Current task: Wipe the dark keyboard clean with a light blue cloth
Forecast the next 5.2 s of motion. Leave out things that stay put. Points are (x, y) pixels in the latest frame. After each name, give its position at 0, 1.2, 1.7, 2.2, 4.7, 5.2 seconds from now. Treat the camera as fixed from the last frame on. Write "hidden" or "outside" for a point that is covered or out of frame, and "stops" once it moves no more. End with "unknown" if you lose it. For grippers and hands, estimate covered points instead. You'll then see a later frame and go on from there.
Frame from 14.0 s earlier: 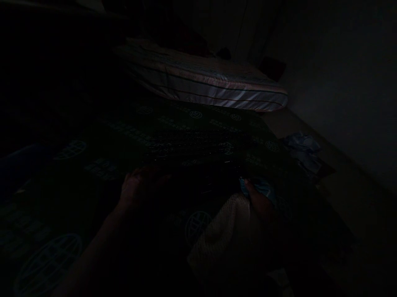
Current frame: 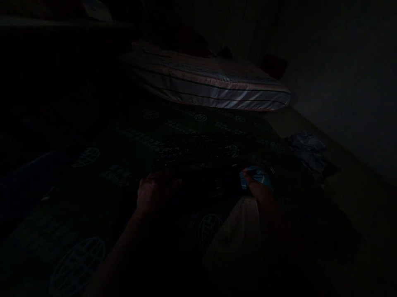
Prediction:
light blue cloth: (256, 178) (255, 173) (253, 173) (252, 171) hidden (259, 183)

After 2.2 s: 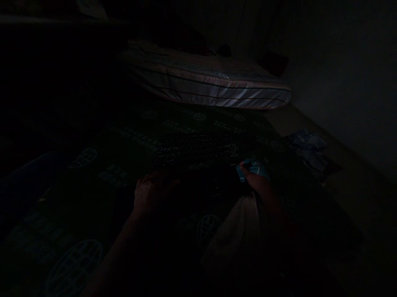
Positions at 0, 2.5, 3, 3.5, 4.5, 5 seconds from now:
light blue cloth: (252, 170) hidden (259, 182) (261, 180) (261, 176) (260, 173)

